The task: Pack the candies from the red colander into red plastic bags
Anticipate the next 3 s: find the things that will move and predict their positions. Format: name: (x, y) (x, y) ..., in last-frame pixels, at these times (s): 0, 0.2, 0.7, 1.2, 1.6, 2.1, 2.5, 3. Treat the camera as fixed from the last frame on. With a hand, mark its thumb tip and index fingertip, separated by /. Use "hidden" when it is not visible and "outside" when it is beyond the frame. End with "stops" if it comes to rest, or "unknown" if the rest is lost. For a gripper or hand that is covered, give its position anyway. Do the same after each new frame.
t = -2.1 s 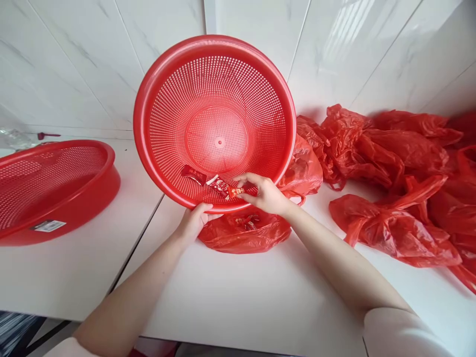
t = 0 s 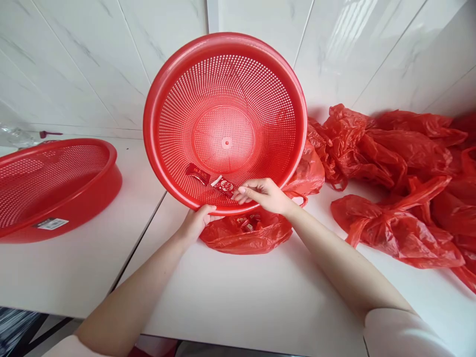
red plastic colander: (225, 125) (234, 122) (246, 123) (246, 125) (239, 124) (243, 125) (242, 130) (246, 131)
red and white candy packet: (224, 185) (227, 186) (242, 177) (242, 185) (245, 181) (243, 195) (242, 198) (243, 202)
left hand: (217, 205)/(224, 191) (222, 208)/(227, 193) (223, 212)/(230, 199) (223, 211)/(230, 198) (222, 210)/(228, 196) (222, 210)/(228, 194) (222, 210)/(228, 198) (223, 211)/(229, 200)
right hand: (240, 191)/(234, 195) (237, 192)/(232, 179) (243, 181)/(243, 175) (244, 180)/(248, 172) (248, 173)/(246, 172) (236, 192)/(237, 177) (243, 206)/(240, 201) (242, 209)/(248, 208)

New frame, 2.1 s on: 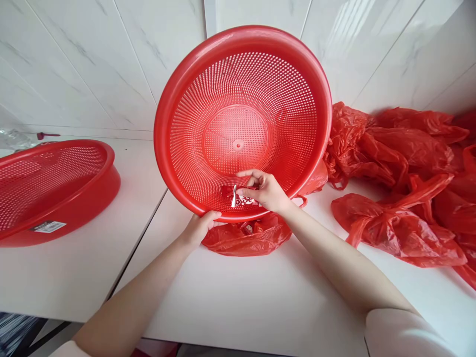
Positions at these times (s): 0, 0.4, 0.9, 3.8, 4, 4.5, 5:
red plastic colander: (242, 125) (242, 129) (246, 131) hidden (235, 139) (192, 126) (236, 122)
red and white candy packet: (244, 196) (243, 199) (244, 203) (249, 222) (256, 218) (252, 222) (250, 227)
right hand: (237, 193)/(237, 177) (244, 207)/(240, 202) (243, 210)/(249, 209) (282, 219)/(270, 225) (282, 213)/(272, 216) (262, 215)/(276, 215) (238, 202)/(232, 186)

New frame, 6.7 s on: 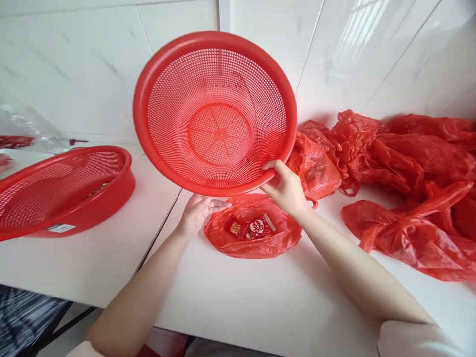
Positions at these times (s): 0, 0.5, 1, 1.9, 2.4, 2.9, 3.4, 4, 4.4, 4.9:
red plastic colander: (216, 115) (220, 162) (206, 163) (203, 151) stops
red plastic bag: (252, 228) (252, 228) (252, 228) (276, 212) (270, 213) (247, 218) (245, 210) (241, 218) (252, 213) (250, 199)
left hand: (211, 199)/(219, 192) (200, 191)/(171, 169) (193, 190)/(188, 185) (201, 197)/(201, 200) (290, 192)/(288, 133) (266, 156)/(260, 180) (251, 143)/(251, 153) (249, 184)/(259, 195) (250, 178)/(268, 184) (251, 160)/(253, 152)
right hand: (259, 182)/(263, 171) (255, 184)/(260, 175) (269, 195)/(256, 180) (366, 154)/(363, 150) (344, 144)/(346, 111) (279, 170)/(269, 148) (292, 190)/(290, 196) (279, 166)/(264, 151) (277, 175)/(267, 162) (290, 159)/(293, 159)

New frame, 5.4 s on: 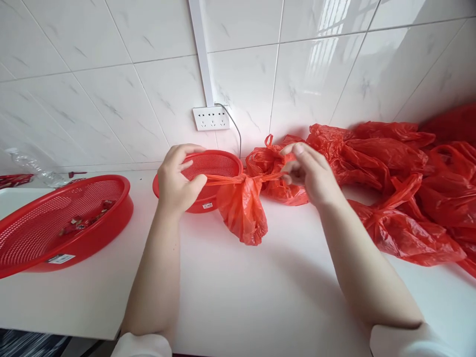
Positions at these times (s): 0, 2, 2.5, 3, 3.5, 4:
red plastic colander: (202, 178) (189, 179) (56, 176) outside (43, 261) (54, 249)
red plastic colander: (62, 223) hidden hidden (181, 176) (182, 181) (182, 181)
red plastic bag: (242, 206) (256, 220) stops
right hand: (295, 146)/(285, 155) (216, 192)/(210, 198) (208, 186)/(195, 199) (109, 227)/(105, 235) (95, 267)/(100, 274) (112, 255)/(115, 262)

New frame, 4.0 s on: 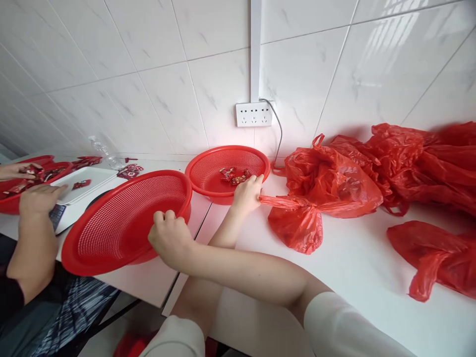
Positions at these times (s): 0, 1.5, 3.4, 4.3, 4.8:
red plastic colander: (128, 220) (184, 198) stops
red plastic colander: (227, 174) (239, 169) stops
red plastic bag: (296, 224) (349, 195) hidden hidden hidden
red plastic bag: hidden hidden (412, 152) (285, 250) (279, 270)
red plastic bag: hidden hidden (409, 127) (336, 224) (370, 200)
left hand: (261, 189)/(264, 178) (275, 169)/(278, 167) (392, 261)/(368, 238) (311, 227)/(302, 212) (286, 212)/(276, 196)
right hand: (163, 232)/(165, 238) (396, 179)/(382, 175) (424, 148)/(419, 136) (345, 213)/(335, 206) unknown

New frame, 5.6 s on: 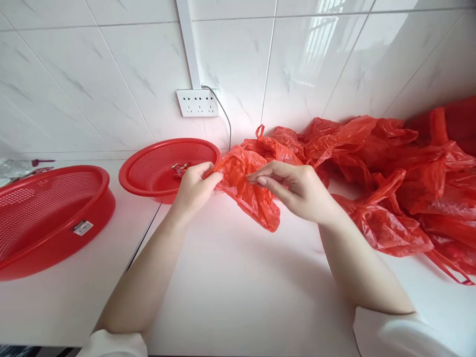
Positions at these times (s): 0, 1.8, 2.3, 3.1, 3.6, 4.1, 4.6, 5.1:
red plastic colander: (169, 170) (169, 170) (169, 170) (169, 170) (169, 170) (174, 162) (197, 152) (207, 159)
red plastic bag: (248, 186) (235, 226) (230, 225) (228, 228) (225, 228) (226, 230) (232, 238) (232, 238)
left hand: (225, 175)/(220, 182) (226, 225)/(234, 218) (213, 240)/(230, 222) (207, 247)/(219, 213) (173, 186)/(196, 200) (193, 203)/(195, 200) (211, 216)/(219, 209) (214, 218)/(221, 212)
right hand: (263, 182)/(252, 183) (258, 223)/(245, 215) (254, 224)/(239, 211) (251, 238)/(227, 209) (254, 237)/(229, 209) (233, 216)/(226, 212) (233, 204)/(230, 197) (231, 213)/(230, 195)

